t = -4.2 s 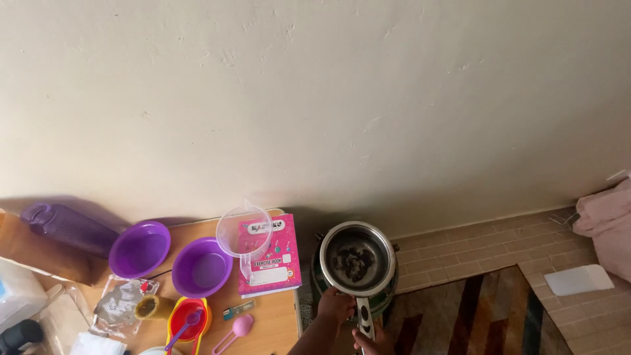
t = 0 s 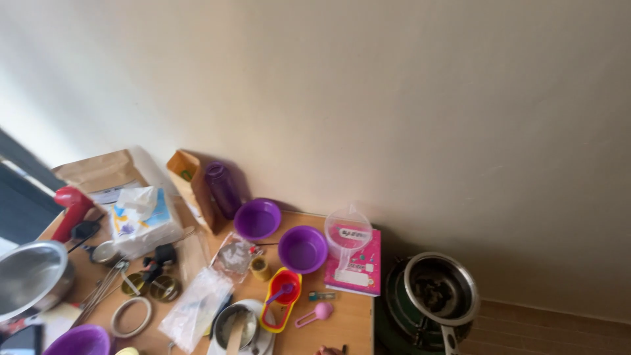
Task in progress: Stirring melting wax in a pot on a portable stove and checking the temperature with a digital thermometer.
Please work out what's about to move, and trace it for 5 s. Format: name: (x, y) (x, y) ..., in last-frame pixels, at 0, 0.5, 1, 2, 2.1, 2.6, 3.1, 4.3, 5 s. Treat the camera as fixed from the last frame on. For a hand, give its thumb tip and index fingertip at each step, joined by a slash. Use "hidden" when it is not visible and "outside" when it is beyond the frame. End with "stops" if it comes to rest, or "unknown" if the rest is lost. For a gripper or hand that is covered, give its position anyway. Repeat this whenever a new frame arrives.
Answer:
small metal cup of wax: (236, 327) (236, 327) (236, 327) (232, 326) (220, 325) (220, 326) (219, 326) (233, 326) (224, 330)
wooden stirring stick: (236, 335) (236, 335) (239, 331) (245, 321) (262, 327) (246, 330) (221, 337) (241, 336) (230, 337)

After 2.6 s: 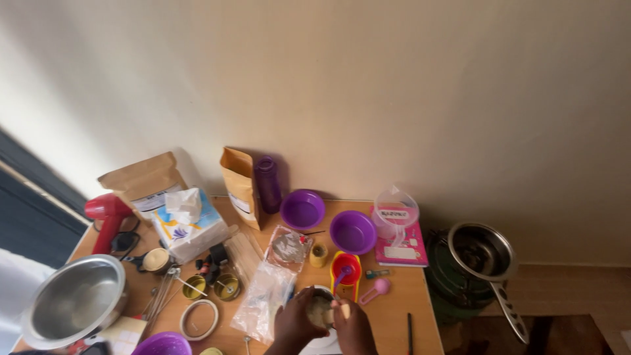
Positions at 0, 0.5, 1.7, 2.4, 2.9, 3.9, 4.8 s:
small metal cup of wax: (319, 308) (320, 308) (321, 309) (320, 312) (321, 321) (314, 315) (317, 316)
wooden stirring stick: (339, 310) (326, 317) (342, 314) (341, 314) (338, 328) (345, 325) (336, 313)
left hand: (327, 336)/(315, 289) (327, 325)/(315, 285) (327, 335)/(313, 286) (331, 338)/(305, 287) (325, 347)/(312, 290) (315, 331)/(312, 284) (316, 338)/(308, 286)
right hand: (335, 303)/(333, 313) (312, 314)/(313, 318) (332, 310)/(335, 317) (326, 309)/(328, 311) (326, 331)/(327, 328) (349, 321)/(339, 319) (326, 313)/(322, 313)

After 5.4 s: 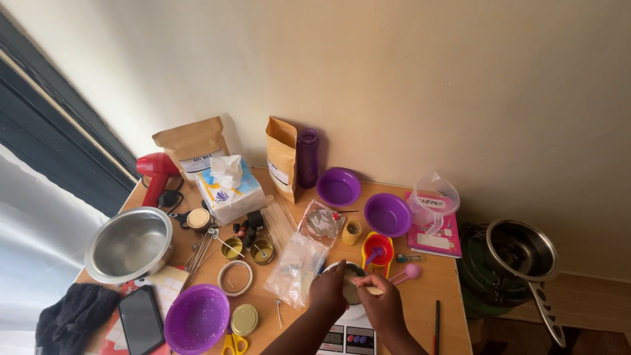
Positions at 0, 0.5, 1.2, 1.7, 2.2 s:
left hand: (346, 308)/(343, 259) (342, 294)/(343, 258) (340, 296)/(343, 260) stops
right hand: (359, 287)/(355, 287) (353, 286)/(353, 290) (355, 281)/(350, 281) (378, 285)/(368, 283) (363, 275)/(358, 272)

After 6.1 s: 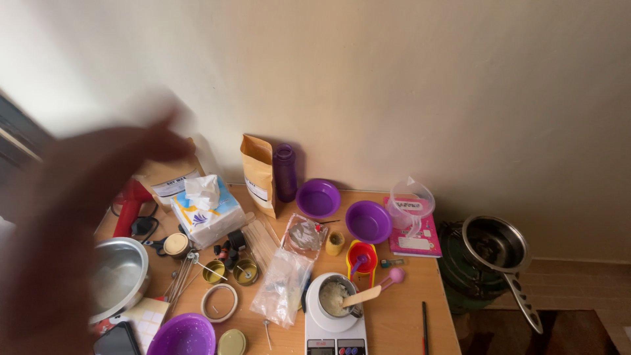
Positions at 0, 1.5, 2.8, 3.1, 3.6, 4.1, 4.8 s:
wooden stirring stick: (361, 297) (354, 281) (352, 292) (365, 294) (362, 298) (348, 313) (357, 305)
left hand: (208, 329)/(214, 152) (344, 324)/(329, 273) (345, 325)/(324, 272) (347, 322)/(328, 277) (343, 319)/(325, 277) (338, 312)/(325, 277) (343, 319)/(325, 277)
right hand: (583, 238)/(567, 193) (355, 284)/(358, 290) (352, 309)/(348, 303) (370, 291)/(363, 289) (368, 293)/(360, 295) (341, 319)/(333, 315) (367, 302)/(361, 300)

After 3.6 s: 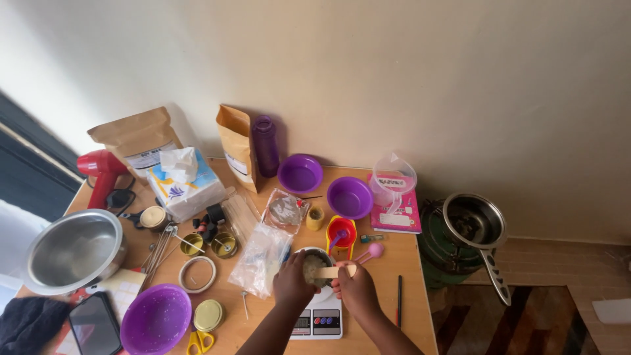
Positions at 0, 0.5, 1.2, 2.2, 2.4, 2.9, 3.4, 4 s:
wooden stirring stick: (335, 272) (320, 286) (330, 279) (328, 264) (324, 259) (316, 263) (334, 264) (328, 279)
right hand: (341, 267)/(335, 269) (313, 291)/(306, 288) (341, 276)/(336, 274) (317, 262)/(321, 268) (313, 261)/(316, 263) (305, 267)/(310, 266) (338, 250)/(335, 268) (343, 276)/(338, 273)

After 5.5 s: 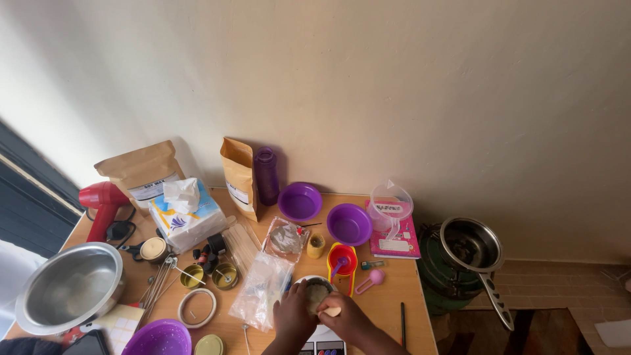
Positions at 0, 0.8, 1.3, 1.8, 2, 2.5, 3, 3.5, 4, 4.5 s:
wooden stirring stick: (330, 312) (341, 293) (335, 299) (331, 296) (335, 305) (327, 299) (322, 289) (338, 287) (343, 304) (330, 305)
right hand: (321, 314)/(320, 314) (338, 282)/(337, 296) (349, 289)/(337, 293) (317, 289)/(321, 298) (324, 300)/(327, 312) (315, 298)/(317, 303) (308, 295)/(316, 297) (333, 282)/(336, 294) (346, 297)/(335, 305) (324, 306)/(320, 303)

